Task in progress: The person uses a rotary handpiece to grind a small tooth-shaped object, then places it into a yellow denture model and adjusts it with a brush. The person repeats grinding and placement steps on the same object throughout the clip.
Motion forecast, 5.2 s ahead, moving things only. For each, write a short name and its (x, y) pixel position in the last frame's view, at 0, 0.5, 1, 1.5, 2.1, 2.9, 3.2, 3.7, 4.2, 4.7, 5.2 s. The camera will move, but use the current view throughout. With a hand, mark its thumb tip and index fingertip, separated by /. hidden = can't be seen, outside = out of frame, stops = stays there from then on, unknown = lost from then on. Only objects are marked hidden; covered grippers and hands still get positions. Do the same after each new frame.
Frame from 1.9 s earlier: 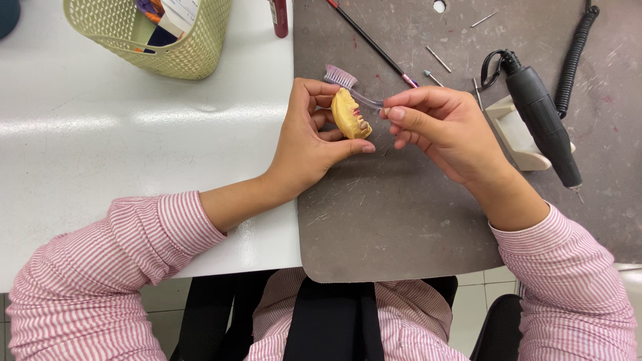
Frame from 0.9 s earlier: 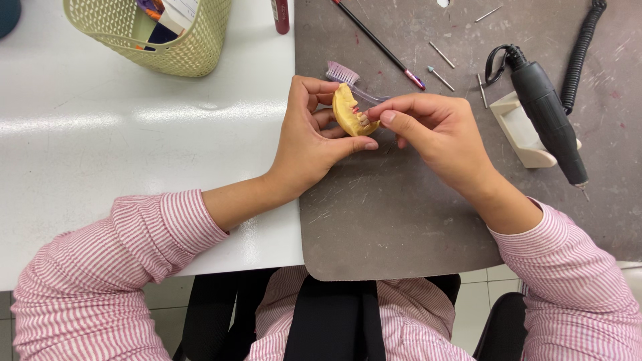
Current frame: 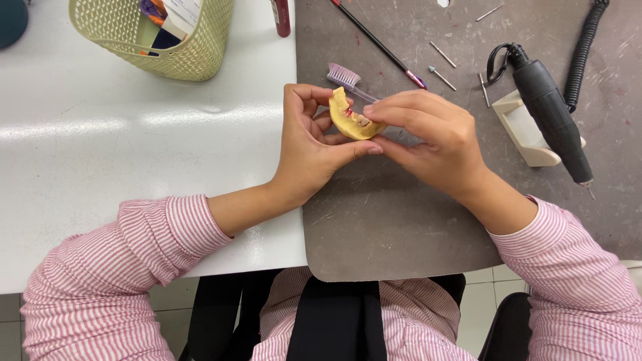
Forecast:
yellow denture model: (351, 119) (367, 129) (367, 130) (366, 132) (366, 134) (365, 130) (362, 129) (359, 125) (364, 128) (370, 137) (378, 151)
small tooth-shaped piece: (362, 119) (375, 128) (377, 128) (376, 129) (376, 129) (376, 126) (373, 124) (366, 118) (369, 117) (375, 127) hidden
left hand: (373, 144)/(331, 95) (372, 153)/(351, 102) (374, 155)/(368, 124) (376, 155)/(370, 125) (376, 156)/(369, 125) (376, 152)/(368, 124) (375, 150)/(364, 121) (371, 143)/(360, 119) (373, 145)/(360, 115) (370, 152)/(370, 128) (370, 160)/(373, 138)
right hand: (368, 140)/(372, 111) (392, 135)/(385, 113) (389, 135)/(383, 111) (389, 137)/(383, 113) (389, 137)/(383, 113) (385, 133)/(378, 110) (385, 131)/(377, 109) (394, 116)/(391, 90) (388, 136)/(385, 99) (384, 132)/(375, 113) (395, 124)/(388, 96)

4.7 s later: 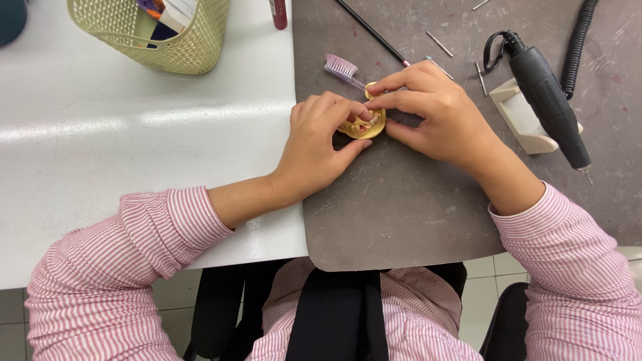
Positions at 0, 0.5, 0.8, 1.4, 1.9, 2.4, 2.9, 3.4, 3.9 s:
yellow denture model: (367, 121) (375, 135) (380, 174) outside outside outside outside (437, 230) (451, 165)
small tooth-shaped piece: (373, 118) hidden hidden hidden hidden hidden hidden hidden (380, 103)
left hand: (368, 144)/(368, 119) (369, 152)/(371, 129) (379, 161)/(363, 116) (443, 260)/(438, 245) outside (474, 320)/(505, 320) (404, 259)/(442, 267) (390, 110)/(385, 91) (372, 112)/(373, 103)
right hand: (382, 123)/(372, 104) (393, 115)/(385, 87) (406, 108)/(432, 51) unknown

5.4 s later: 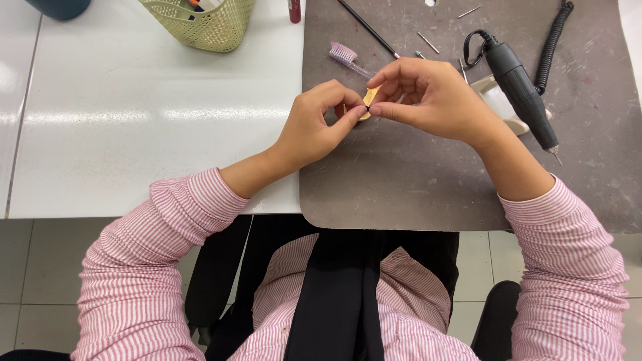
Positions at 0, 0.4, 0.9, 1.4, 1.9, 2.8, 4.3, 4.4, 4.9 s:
right hand: (378, 111)/(374, 90) (374, 105)/(374, 102) (376, 109)/(377, 106) (376, 107)/(374, 106) (372, 107)/(372, 106) (373, 111)/(374, 109) (376, 109)/(378, 109) (375, 109)/(378, 110) (373, 109)/(374, 105)

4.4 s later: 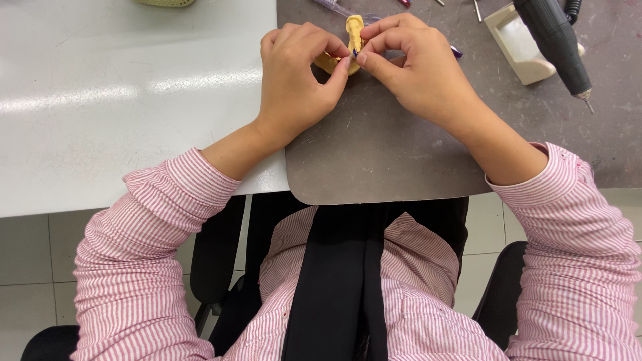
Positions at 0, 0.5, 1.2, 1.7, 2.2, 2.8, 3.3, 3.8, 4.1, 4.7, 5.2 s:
small blue paper strip: (355, 53) (353, 52) (353, 56) (352, 56) (355, 57) (369, 40) (360, 64) hidden hidden hidden hidden
left hand: (345, 63)/(340, 62) (346, 60)/(338, 58) (345, 61)/(336, 59) (345, 62)/(339, 63) (346, 61)/(339, 63) (346, 61)/(342, 56) (352, 59)/(347, 58) (339, 50)/(341, 44) (338, 47)/(333, 46) (338, 47)/(334, 44) (323, 34)/(327, 21)
right hand: (363, 59)/(368, 58) (360, 58)/(363, 53) (360, 61)/(361, 57) (357, 60)/(363, 55) (361, 61)/(366, 58) (379, 48)/(381, 42) (372, 68)/(370, 61) outside outside outside (407, 4)/outside

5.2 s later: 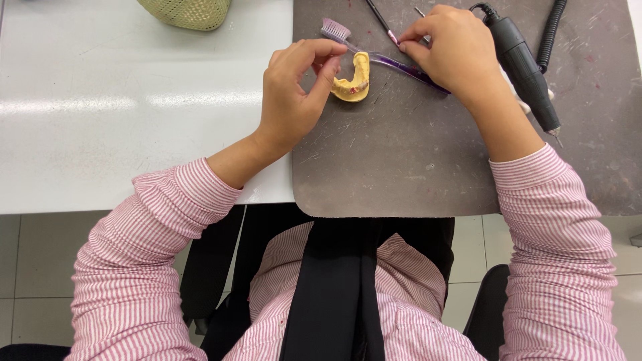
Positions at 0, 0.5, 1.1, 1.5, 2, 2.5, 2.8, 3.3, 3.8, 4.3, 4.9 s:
small blue paper strip: hidden (358, 66) (353, 73) (368, 77) (357, 85) (357, 84) (357, 84) (358, 86) (358, 88) stops
black pencil with red tip: (379, 18) (386, 38) (386, 38) (386, 38) (386, 38) (386, 38) (386, 38) (386, 38) (386, 38) (386, 38) hidden
left hand: (336, 63)/(342, 52) (347, 71)/(348, 58) (348, 77)/(343, 75) (348, 94)/(345, 78) (351, 92)/(343, 91) (350, 91)/(344, 91) (351, 90)/(345, 89) (351, 91)/(345, 89) (352, 91)/(346, 91) stops
right hand: (404, 46)/(410, 41) (369, 69)/(369, 61) (364, 77)/(361, 69) (378, 82)/(378, 80) (369, 88)/(369, 84) (369, 87)/(368, 83) (367, 88)/(367, 85) (367, 89)/(367, 86) (369, 91)/(370, 88) (366, 90)/(368, 87) (369, 94)/(369, 89)

